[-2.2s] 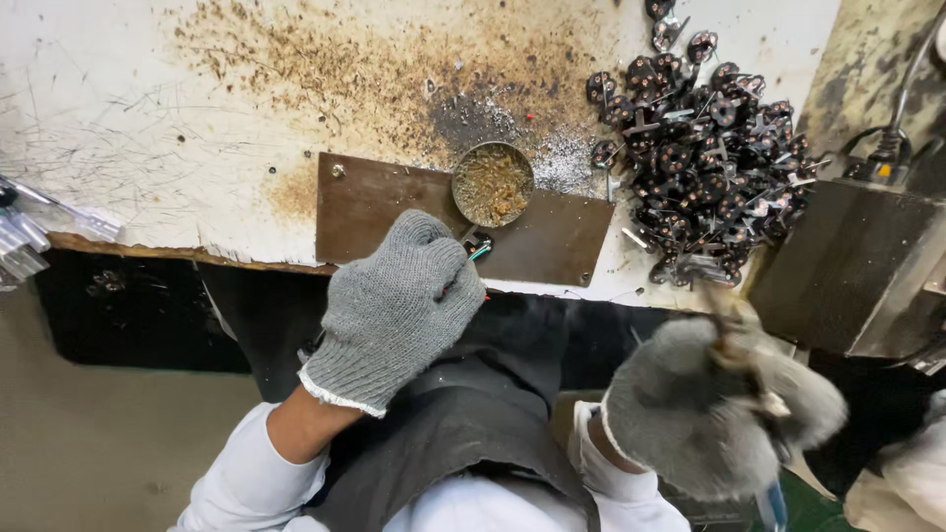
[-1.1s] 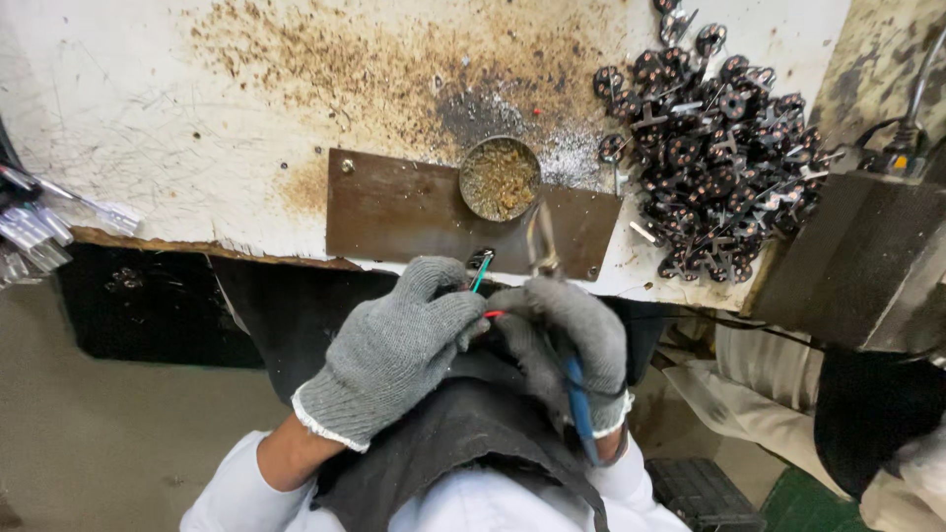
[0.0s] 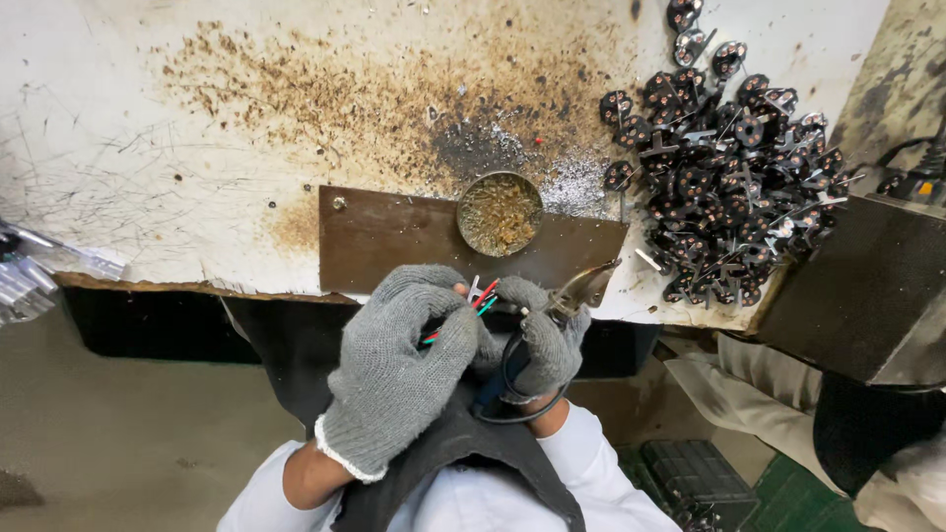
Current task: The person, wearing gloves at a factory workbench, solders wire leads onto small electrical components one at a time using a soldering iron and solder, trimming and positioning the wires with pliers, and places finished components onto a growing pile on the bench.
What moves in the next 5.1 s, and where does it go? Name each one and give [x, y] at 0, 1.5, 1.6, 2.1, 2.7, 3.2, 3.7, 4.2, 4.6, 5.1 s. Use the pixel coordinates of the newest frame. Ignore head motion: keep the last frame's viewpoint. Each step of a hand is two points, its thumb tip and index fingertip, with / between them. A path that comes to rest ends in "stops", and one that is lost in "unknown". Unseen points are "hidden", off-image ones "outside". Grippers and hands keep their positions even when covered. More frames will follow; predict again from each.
blue-handled soldering iron: [535, 332] [576, 381] [553, 392] [591, 385] [559, 389] [574, 385] [770, 447] [654, 234] [655, 309] [566, 317]
black cable with colored wires: [440, 331] [449, 328] [448, 330] [447, 331] [449, 332] [445, 328] [448, 321] [449, 323] [452, 325] [372, 321]
round black contact disc: [492, 301] [472, 293] [471, 296] [474, 294] [473, 297] [473, 294] [478, 290] [476, 291] [476, 291] [405, 277]
left hand: [467, 318]/[462, 309] [474, 322]/[452, 315] [474, 325]/[451, 317] [471, 323]/[449, 319] [477, 324]/[454, 317] [476, 319]/[453, 311] [477, 315]/[449, 313] [481, 312]/[452, 313] [479, 318]/[454, 315] [399, 306]/[378, 305]
right hand: [468, 313]/[496, 303] [529, 380]/[537, 342] [528, 384]/[534, 339] [555, 384]/[547, 355] [538, 378]/[545, 341] [527, 374]/[529, 341] [731, 417]/[726, 387] [624, 212]/[636, 184] [611, 278]/[667, 263] [535, 287]/[554, 266]

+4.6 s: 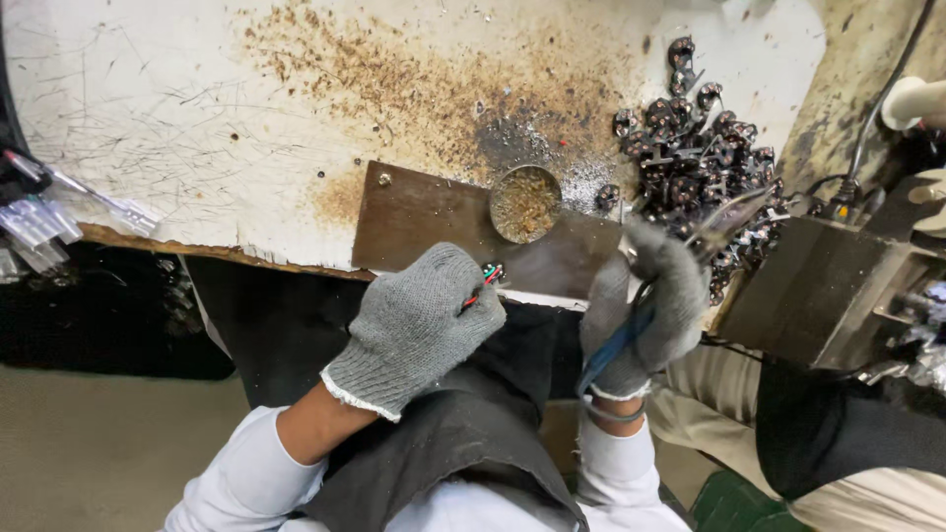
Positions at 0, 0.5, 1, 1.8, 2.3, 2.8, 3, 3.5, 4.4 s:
blue-handled soldering iron: [655, 288] [570, 301] [567, 301] [551, 294] [550, 297] [616, 339] [604, 352] [586, 329] [596, 335]
black cable with colored wires: [467, 303] [391, 294] [390, 284] outside hidden hidden hidden hidden hidden
round black contact disc: [492, 272] [426, 254] [434, 247] hidden hidden hidden hidden hidden hidden
black cable with colored wires: hidden hidden hidden hidden hidden hidden [518, 371] [497, 333] [502, 331]
round black contact disc: hidden [550, 262] hidden hidden hidden [532, 255] stops
left hand: [493, 297]/[470, 293] [417, 282]/[399, 278] [407, 289]/[378, 262] outside outside outside [484, 371]/[495, 338] [481, 343]/[485, 318] [509, 329]/[502, 319]
right hand: [616, 263]/[667, 248] [540, 275]/[562, 253] [542, 275]/[550, 251] [527, 263]/[542, 252] [530, 252]/[545, 239] [602, 302]/[617, 272] [567, 344]/[572, 326] [520, 341]/[571, 296] [536, 314]/[601, 286]

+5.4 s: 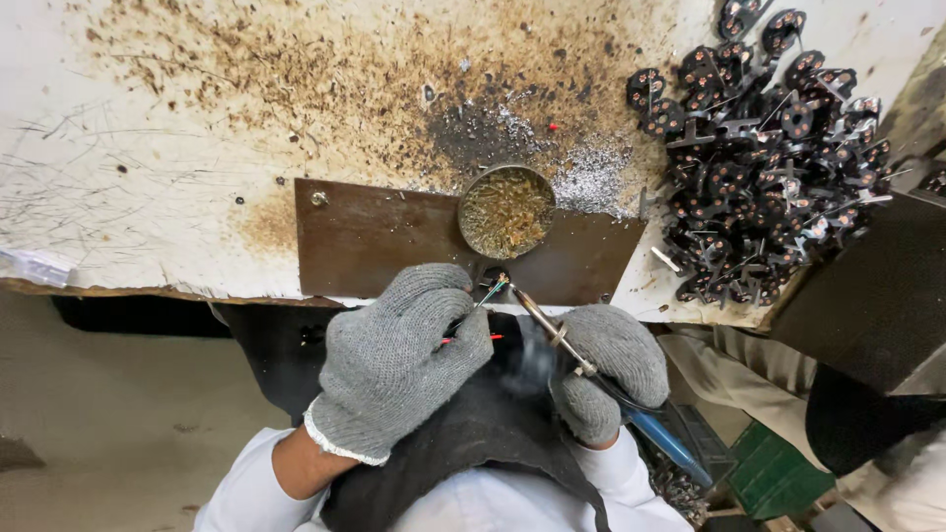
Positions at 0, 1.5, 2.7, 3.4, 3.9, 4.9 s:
blue-handled soldering iron: [606, 384] [596, 377] [574, 359] [596, 348] [626, 319] [558, 333]
black cable with colored wires: [451, 332] [453, 325] [455, 322] [510, 337] [468, 268] [461, 309]
round black contact disc: [494, 279] [494, 279] [504, 288] [525, 324] [512, 279] [483, 288]
left hand: [480, 320]/[463, 304] [483, 314]/[466, 300] [489, 323]/[469, 302] [515, 363]/[510, 342] [493, 274]/[472, 266] [483, 311]/[462, 296]
right hand: [563, 367]/[570, 329] [545, 375]/[555, 327] [551, 342]/[562, 306] [533, 335]/[594, 312] [554, 296]/[628, 300] [521, 318]/[547, 299]

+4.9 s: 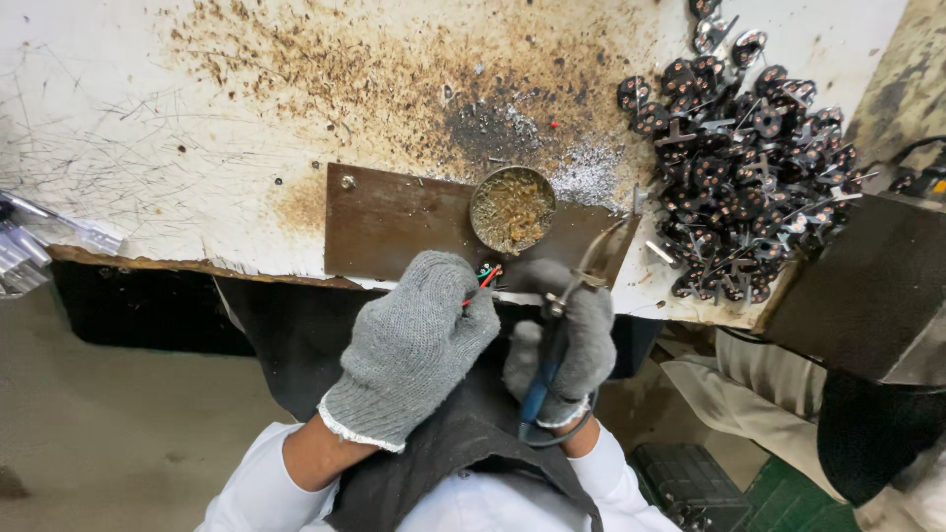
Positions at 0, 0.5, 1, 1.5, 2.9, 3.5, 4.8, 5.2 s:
blue-handled soldering iron: [559, 325] [573, 375] [609, 355] [580, 374] [635, 329] [699, 329] [555, 329] [631, 290]
black cable with colored wires: [469, 299] [472, 305] [472, 303] [478, 299] [473, 293] [392, 295] [375, 331] hidden
round black contact disc: [489, 273] [492, 274] [490, 273] [495, 272] [490, 266] [415, 263] [425, 276] hidden
round black contact disc: hidden hidden hidden hidden hidden [658, 266] [530, 285] [517, 265]
left hand: [488, 301]/[469, 285] [489, 306]/[470, 295] [493, 294]/[472, 292] [497, 298]/[475, 296] [497, 280]/[477, 282] [416, 280]/[391, 287] [364, 343]/[358, 311] unknown
right hand: [524, 311]/[548, 292] [538, 375]/[549, 336] [574, 342]/[578, 310] [547, 351]/[560, 321] [603, 310]/[611, 283] [657, 269]/[671, 266] [527, 286]/[535, 277] [604, 305]/[675, 255]

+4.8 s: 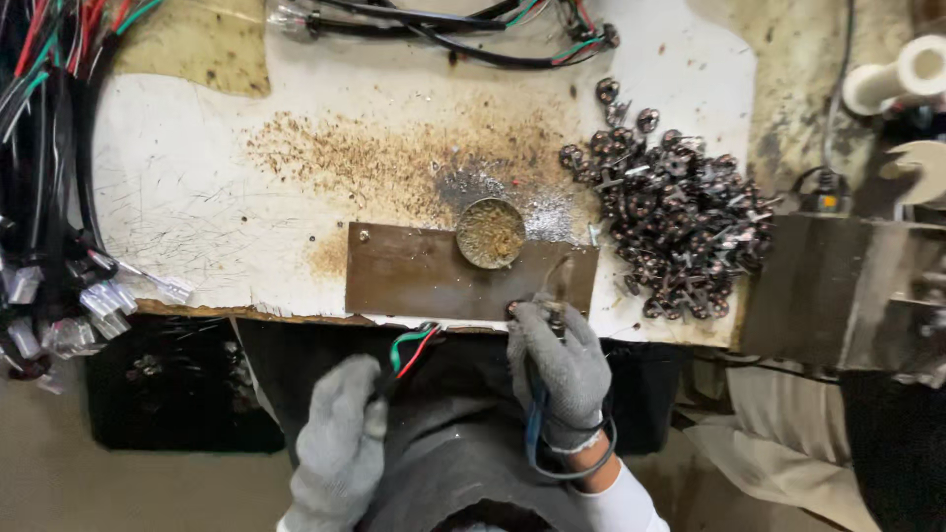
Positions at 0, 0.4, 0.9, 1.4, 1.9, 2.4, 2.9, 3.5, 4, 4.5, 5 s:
blue-handled soldering iron: [542, 352] [600, 309] [604, 333] [580, 388] [589, 361] [585, 365] [588, 371] [544, 340] [600, 387] [581, 406] [589, 406]
black cable with colored wires: hidden hidden hidden [512, 390] [505, 363] [478, 371] [490, 407] [462, 313] [460, 348] [457, 355] [454, 362]
round black contact disc: [514, 310] [501, 292] [501, 292] [501, 292] [501, 292] [501, 292] [501, 292] [501, 292] [501, 292] [484, 298] [485, 303]
left hand: [378, 396]/[373, 360] [400, 76]/outside [14, 261]/[6, 268] [500, 402]/[508, 376] [499, 375]/[495, 362] [498, 374]/[479, 377] [509, 396]/[503, 399] [486, 281]/[464, 301] [474, 337]/[471, 327] [476, 334]/[471, 325] [485, 342]/[472, 335]
right hand: [515, 319]/[518, 305] [579, 324]/[630, 277] [577, 310]/[608, 287] [548, 395]/[554, 358] [530, 370]/[574, 318] [524, 376]/[569, 327] [535, 398]/[597, 349] [516, 327]/[527, 300] [571, 381]/[566, 355] [547, 398]/[548, 372] [553, 398]/[552, 373]

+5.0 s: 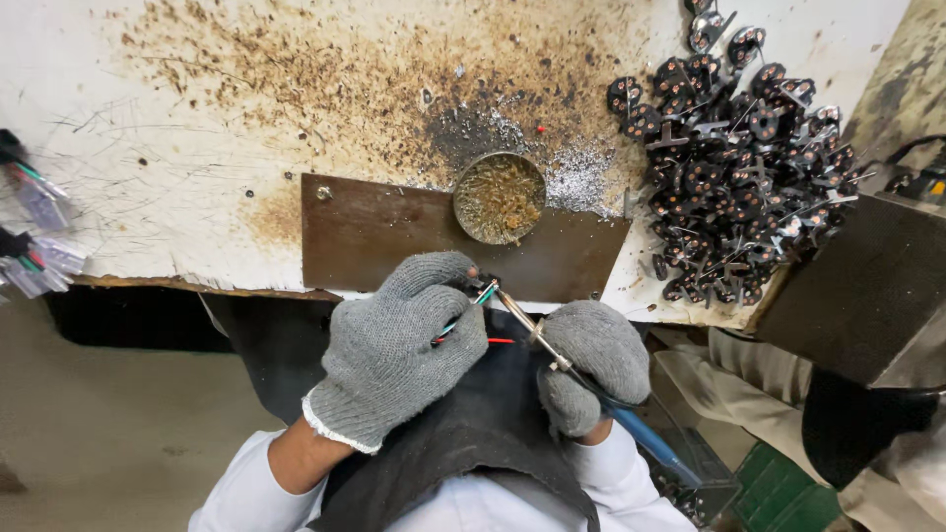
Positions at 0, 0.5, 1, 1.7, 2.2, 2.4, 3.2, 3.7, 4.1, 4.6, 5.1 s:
blue-handled soldering iron: [585, 381] [565, 386] [587, 375] [647, 334] [563, 362] [542, 348] [620, 309] [527, 328] [542, 324] [550, 311] [544, 320]
black cable with colored wires: [440, 337] [442, 336] [443, 334] [444, 331] [443, 324] [445, 314] [455, 247] [419, 332] [466, 287] [448, 292] [443, 308]
round black contact disc: [485, 284] [483, 282] [486, 284] [487, 298] [484, 287] [487, 284] [488, 294] [489, 299] [489, 304] [480, 284] [474, 289]
left hand: [479, 315]/[464, 307] [480, 314]/[467, 309] [477, 318]/[462, 307] [483, 297]/[471, 294] [478, 302]/[456, 300] [480, 312]/[459, 285] [487, 244]/[456, 252] [466, 317]/[457, 302] [470, 289]/[459, 273] [466, 300]/[450, 284] [474, 311]/[452, 293]
right hand: [547, 370]/[549, 338] [537, 376]/[548, 340] [538, 379]/[544, 345] [635, 321]/[661, 284] [509, 365]/[550, 340] [502, 317]/[502, 305] [563, 285]/[631, 284] [444, 307]/[475, 294] [490, 294]/[513, 284] [498, 287]/[561, 277] [511, 291]/[542, 281]

